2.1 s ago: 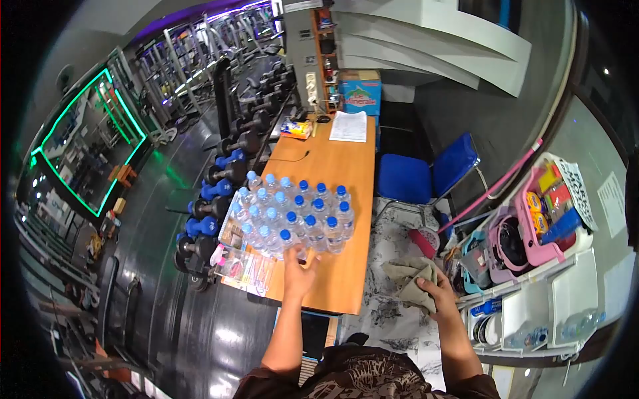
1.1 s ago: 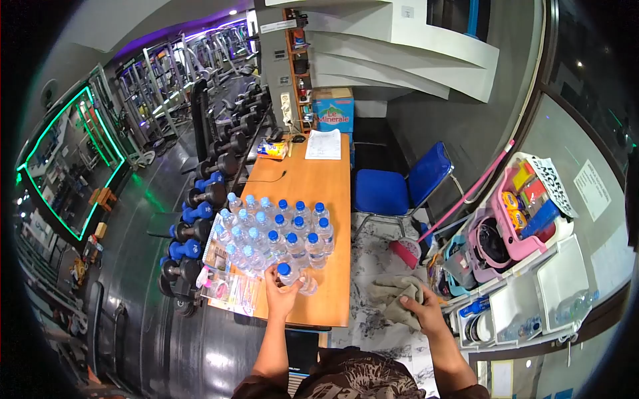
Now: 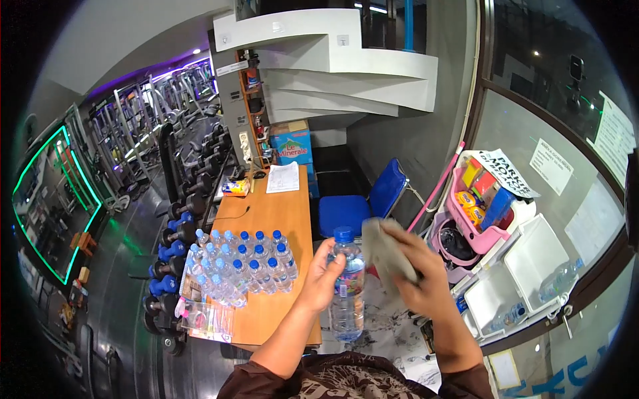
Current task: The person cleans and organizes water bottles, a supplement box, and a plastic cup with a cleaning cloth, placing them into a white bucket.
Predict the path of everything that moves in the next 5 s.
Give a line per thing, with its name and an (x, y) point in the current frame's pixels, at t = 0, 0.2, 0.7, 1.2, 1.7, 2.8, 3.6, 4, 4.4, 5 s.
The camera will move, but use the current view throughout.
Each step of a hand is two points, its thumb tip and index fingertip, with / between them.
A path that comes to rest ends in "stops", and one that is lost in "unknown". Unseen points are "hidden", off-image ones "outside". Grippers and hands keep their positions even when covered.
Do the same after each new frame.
grey cleaning cloth: (386, 254) (356, 255) (368, 283) (385, 275) (338, 309) (430, 293) (469, 318) (515, 263) (524, 315) (530, 280)
water bottle with dark blue cap: (345, 285) (344, 282) (325, 261) (340, 269) (318, 250) (409, 251) (453, 258) (482, 285) (505, 280) (504, 307)
left hand: (339, 252)/(344, 240) (324, 239)/(337, 233) (284, 221)/(325, 222) (345, 254)/(344, 232) (298, 233)/(330, 237) (400, 234)/(406, 230) (441, 241)/(462, 249) (477, 267)/(482, 269) (494, 259)/(510, 257) (509, 308)/(504, 281)
right hand: (386, 287)/(378, 257) (365, 293)/(353, 272) (368, 295)/(367, 274) (373, 289)/(383, 271) (345, 344)/(332, 331) (409, 310)/(417, 299) (481, 342)/(480, 327) (504, 299)/(506, 285) (513, 332)/(526, 312) (526, 299)/(534, 279)

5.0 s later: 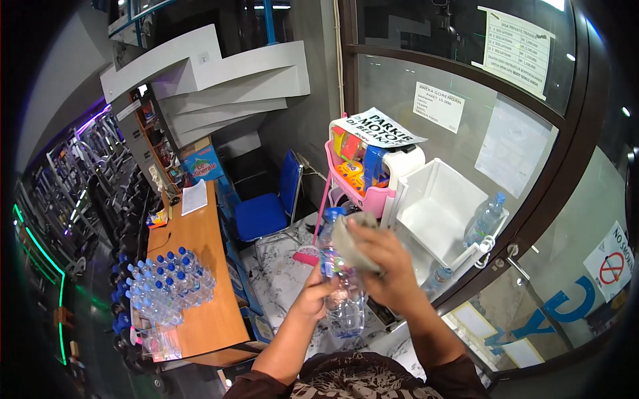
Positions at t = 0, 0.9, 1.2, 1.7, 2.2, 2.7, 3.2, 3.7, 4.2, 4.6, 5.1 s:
grey cleaning cloth: (354, 242) (296, 277) (330, 304) (375, 300) (404, 302) (414, 302) (425, 305) (419, 307) (388, 294) (295, 297) (198, 298)
water bottle with dark blue cap: (341, 277) (269, 248) (297, 260) (372, 270) (390, 277) (425, 259) (438, 281) (435, 280) (429, 279) stops
left hand: (337, 279)/(343, 247) (262, 239)/(279, 237) (293, 251)/(300, 248) (379, 272)/(372, 262) (401, 276)/(391, 268) (425, 257)/(412, 243) (442, 256)/(439, 246) (430, 267)/(432, 256) (392, 289)/(392, 272) (287, 307)/(289, 292) (150, 304)/(139, 296)
right hand: (364, 265)/(355, 240) (302, 302)/(295, 283) (327, 313)/(325, 304) (379, 310)/(374, 301) (410, 310)/(402, 303) (423, 309)/(414, 302) (432, 311)/(425, 306) (427, 314)/(420, 308) (396, 302)/(390, 297) (293, 295)/(289, 290) (202, 298)/(201, 294)

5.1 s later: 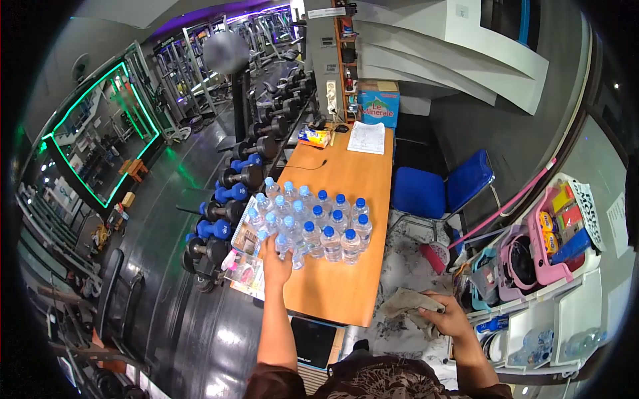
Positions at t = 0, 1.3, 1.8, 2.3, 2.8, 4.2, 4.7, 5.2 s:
grey cleaning cloth: (411, 307) (456, 232) (469, 288) (428, 299) (426, 301) (512, 242) (411, 356) (441, 316)
water bottle with light blue cap: (288, 251) (397, 279) (408, 272) (392, 269) (373, 251) (415, 274) (364, 248) (406, 246)
left hand: (294, 252)/(282, 236) (392, 262)/(398, 239) (409, 249)/(428, 237) (385, 238)/(402, 233) (355, 225)/(391, 222) (432, 283)/(428, 247) (347, 249)/(382, 233) (397, 256)/(409, 232)
right hand: (419, 312)/(418, 305) (455, 273)/(461, 243) (464, 316)/(470, 289) (436, 324)/(430, 303) (427, 335)/(423, 313) (486, 272)/(501, 252) (414, 372)/(409, 361) (416, 333)/(431, 317)

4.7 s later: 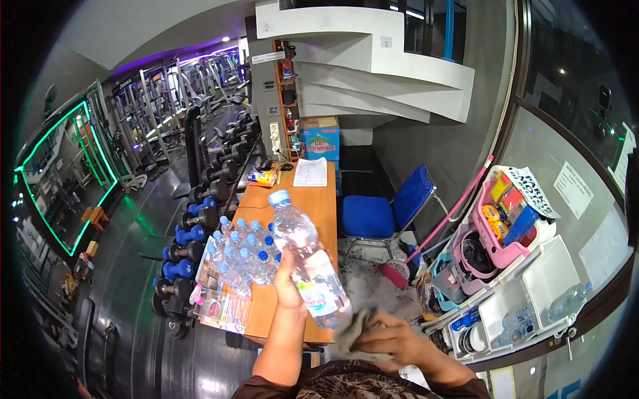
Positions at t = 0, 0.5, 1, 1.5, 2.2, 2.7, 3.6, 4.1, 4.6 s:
grey cleaning cloth: (359, 335) (376, 297) (356, 251) (381, 320) (412, 236) (423, 302) (573, 328) (575, 346) (577, 342)
water bottle with light blue cap: (309, 261) (343, 258) (355, 295) (324, 260) (392, 296) (412, 263) (571, 273) (580, 279) (578, 282)
left hand: (282, 248)/(310, 235) (321, 247)/(332, 231) (319, 257)/(342, 246) (275, 245)/(324, 232) (374, 267)/(398, 270) (390, 249)/(424, 256) (576, 275)/(567, 255) (584, 283)/(582, 263) (578, 290)/(579, 270)
right hand: (367, 351)/(358, 339) (358, 315)/(367, 299) (366, 291)/(348, 273) (380, 322)/(377, 304) (420, 260)/(419, 228) (432, 339)/(425, 318) (570, 342)/(574, 332) (575, 349)/(578, 343) (576, 346)/(580, 338)

